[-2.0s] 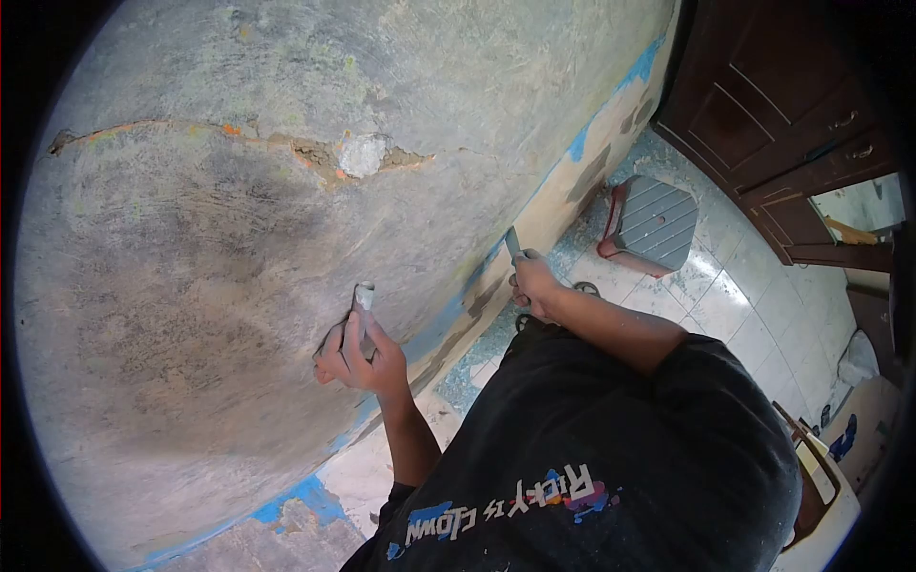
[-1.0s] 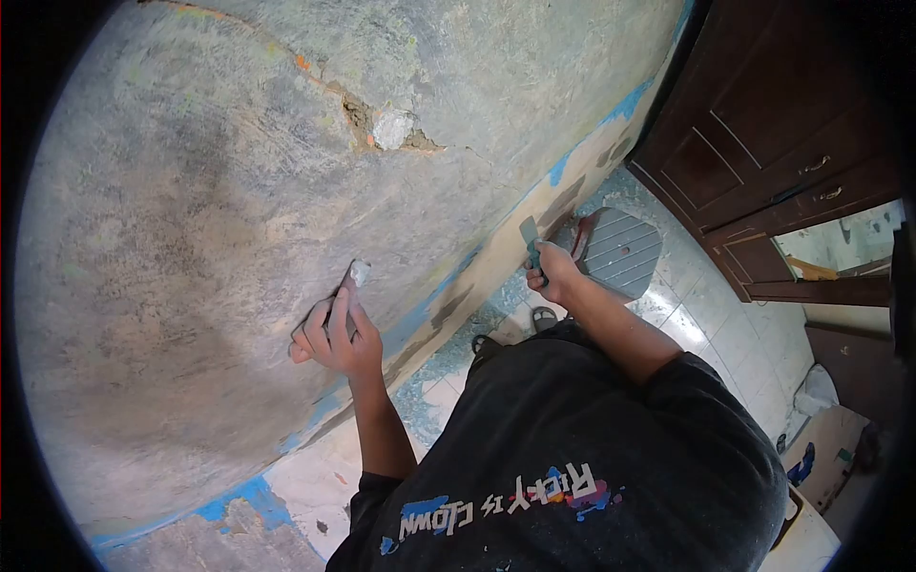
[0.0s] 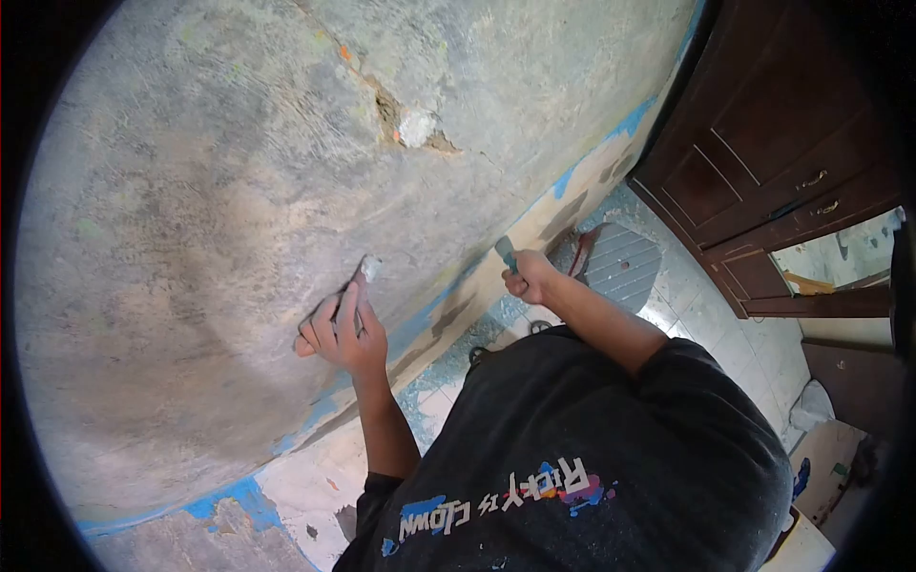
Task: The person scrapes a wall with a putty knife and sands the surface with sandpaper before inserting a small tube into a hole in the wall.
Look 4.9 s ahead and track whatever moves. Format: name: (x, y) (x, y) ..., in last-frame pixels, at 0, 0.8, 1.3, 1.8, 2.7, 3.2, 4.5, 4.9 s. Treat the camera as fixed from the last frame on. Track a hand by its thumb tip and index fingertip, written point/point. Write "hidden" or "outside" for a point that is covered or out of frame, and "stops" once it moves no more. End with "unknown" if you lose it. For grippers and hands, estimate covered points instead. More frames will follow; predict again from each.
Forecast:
putty knife with teal handle: (510, 257) (504, 264) (494, 249) (512, 291) (449, 130) (455, 114) (401, 108) (375, 79)
rolled piece of sandpaper: (356, 287) (354, 288) (355, 286) (354, 323) (338, 297) (327, 257) (291, 240) (292, 244)
left hand: (355, 294)/(353, 285) (352, 294)/(355, 287) (354, 298)/(352, 287) (362, 328)/(358, 323) (347, 308)/(335, 297) (336, 266)/(316, 262) (286, 242)/(288, 248) (284, 244)/(292, 252)
right hand: (513, 252)/(511, 260) (506, 268)/(506, 276) (507, 270)/(501, 245) (519, 315)/(521, 288) (479, 167)/(466, 106) (492, 142)/(466, 88) (437, 149)/(416, 85) (423, 127)/(393, 49)

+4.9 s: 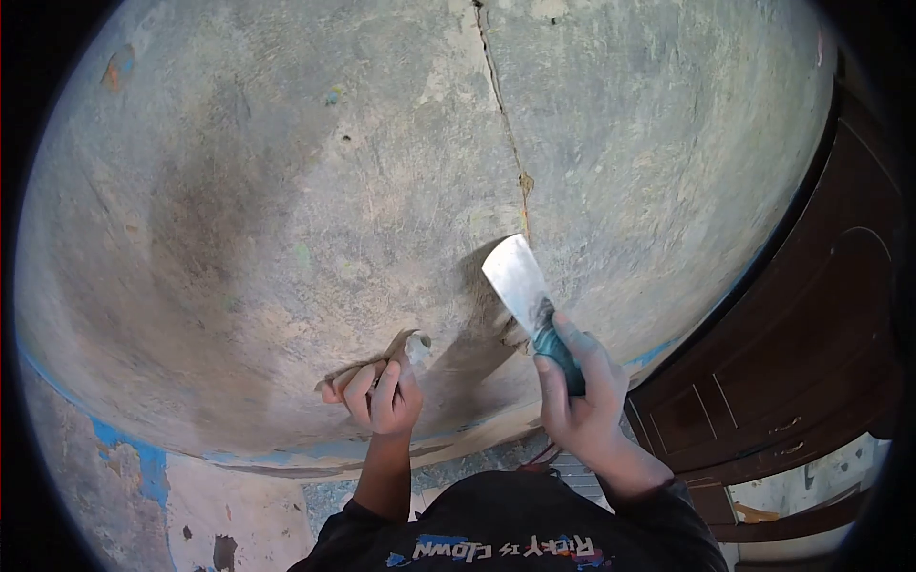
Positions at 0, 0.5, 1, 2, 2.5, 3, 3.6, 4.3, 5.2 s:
putty knife with teal handle: (538, 320) (541, 328) (540, 319) (542, 325) (541, 319) (542, 323) (541, 319) (543, 334) (656, 370)
rolled piece of sandpaper: (402, 360) (401, 361) (399, 361) (395, 359) (395, 358) (395, 359) (395, 358) (398, 347) (480, 256)
left hand: (393, 355)/(402, 368) (392, 360)/(392, 365) (396, 362)/(387, 366) (396, 364)/(381, 364) (397, 362)/(384, 363) (396, 364)/(382, 365) (397, 363)/(382, 364) (394, 351)/(384, 352) (466, 275)/(488, 259)
right hand: (544, 361)/(560, 315) (543, 365)/(561, 319) (541, 358)/(560, 314) (541, 363)/(563, 312) (542, 361)/(563, 305) (546, 361)/(563, 309) (542, 358)/(565, 306) (549, 367)/(565, 326) (654, 396)/(662, 372)

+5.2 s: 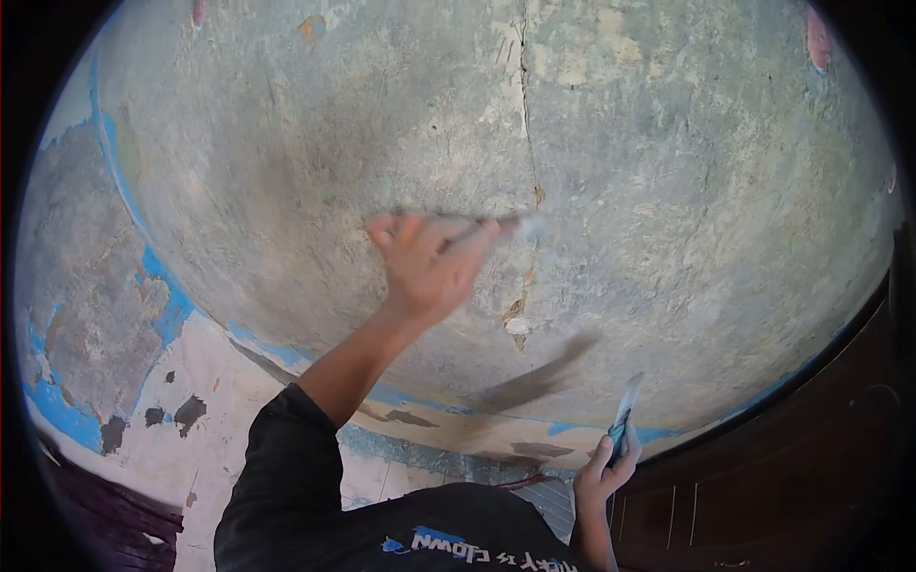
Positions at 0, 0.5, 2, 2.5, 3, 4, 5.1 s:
putty knife with teal handle: (623, 418) (612, 442) (568, 403) (545, 376) (535, 375) stops
rolled piece of sandpaper: (494, 230) (532, 175) (447, 330) (444, 325) (449, 314) (452, 298) (452, 297)
left hand: (482, 242)/(495, 231) (522, 189)/(557, 188) (443, 340)/(445, 326) (436, 333)/(439, 322) (440, 314)/(440, 311) (443, 296)/(441, 296) (442, 297)/(442, 296)
right hand: (610, 440)/(628, 424) (604, 459)/(614, 446) (577, 415)/(564, 412) (562, 384)/(539, 383) (545, 388)/(527, 386) stops

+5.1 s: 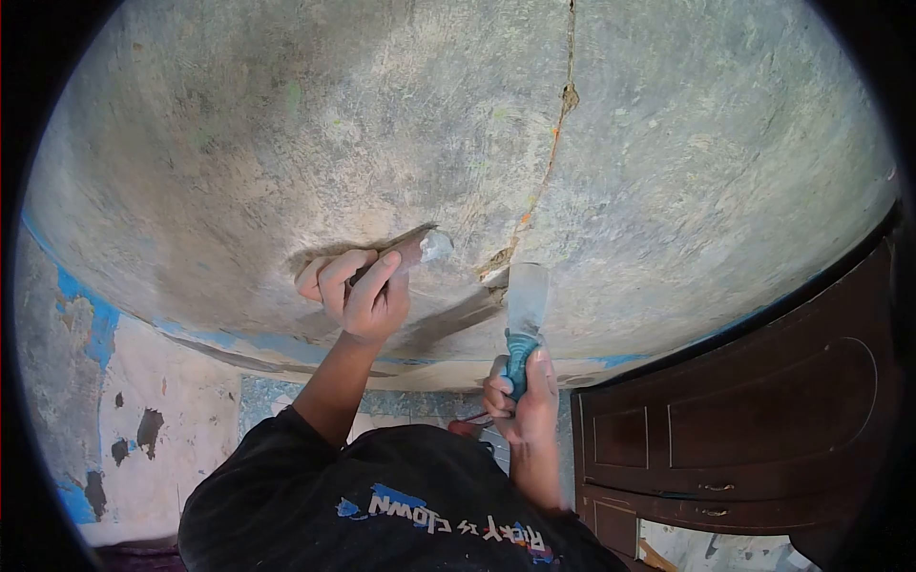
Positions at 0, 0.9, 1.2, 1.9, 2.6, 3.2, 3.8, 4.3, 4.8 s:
putty knife with teal handle: (524, 332) (535, 338) (570, 318) (563, 327) (588, 300) (594, 293) (587, 300) stops
right hand: (539, 350)/(516, 349) (548, 353)/(528, 347) (582, 339)/(557, 339) (575, 346)/(549, 345) (603, 322)/(577, 313) (610, 314)/(581, 306) (605, 325)/(576, 311) (605, 322)/(576, 304) (598, 321)/(571, 321)

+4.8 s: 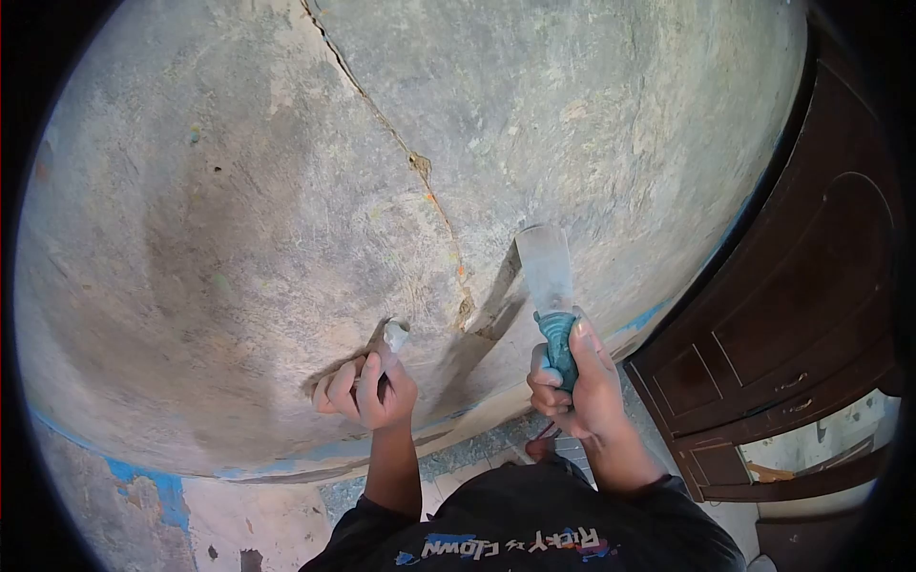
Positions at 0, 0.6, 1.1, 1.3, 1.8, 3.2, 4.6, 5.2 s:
putty knife with teal handle: (552, 309) (557, 308) (610, 302) (613, 303) (628, 310) (600, 260) (632, 231) (630, 231)
rolled piece of sandpaper: (385, 350) (386, 346) (509, 278) (483, 269) (547, 263) (405, 332) (409, 320) (360, 322)
left hand: (380, 347)/(376, 357) (382, 346)/(376, 351) (494, 295)/(511, 281) (478, 286)/(485, 271) (524, 278)/(543, 264) (412, 338)/(398, 335) (402, 333)/(398, 324) (341, 313)/(343, 319)
right hand: (576, 319)/(551, 332) (578, 317)/(554, 326) (627, 310)/(608, 316) (631, 309)/(613, 316) (644, 317)/(631, 323) (626, 277)/(601, 271) (661, 251)/(636, 242) (656, 255)/(633, 248)

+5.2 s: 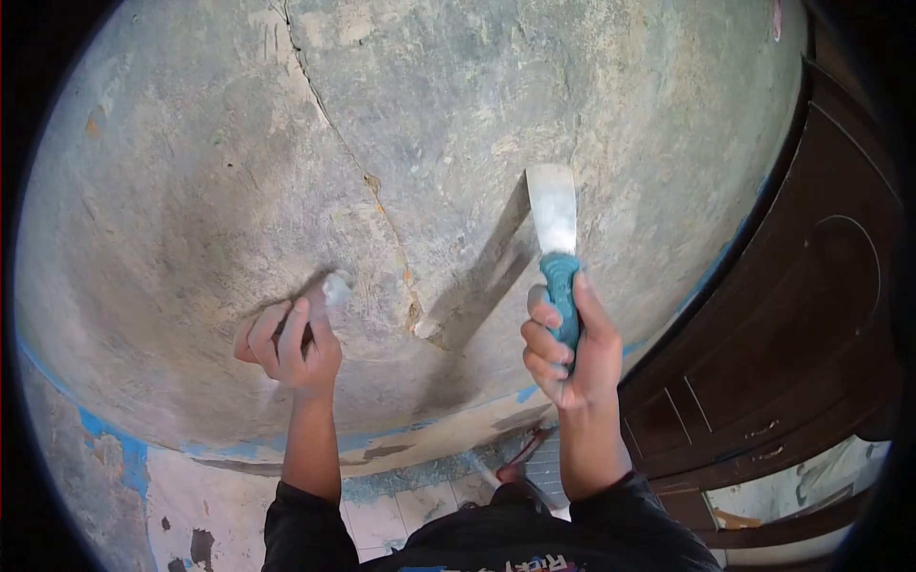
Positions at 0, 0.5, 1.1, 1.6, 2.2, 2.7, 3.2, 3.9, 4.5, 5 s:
putty knife with teal handle: (558, 253) (553, 269) (554, 264) (556, 270) (553, 269) (553, 266) (569, 320) (609, 343) (603, 351) (635, 298)
rolled piece of sandpaper: (321, 305) (322, 296) (327, 296) (327, 298) (323, 295) (326, 294) (469, 206) (550, 219) (558, 233) (513, 241)
left hand: (307, 296)/(306, 299) (306, 299)/(313, 299) (309, 299)/(314, 299) (315, 298)/(313, 299) (314, 297)/(311, 295) (311, 301)/(317, 298) (442, 229)/(460, 209) (535, 220)/(552, 208) (533, 233)/(556, 217) (492, 261)/(517, 246)
right hand: (582, 276)/(561, 269) (574, 289)/(559, 278) (576, 288)/(561, 261) (576, 289)/(560, 265) (573, 287)/(557, 262) (572, 289)/(557, 269) (586, 332)/(572, 320) (620, 353)/(609, 346) (613, 360)/(604, 351) (647, 312)/(635, 296)

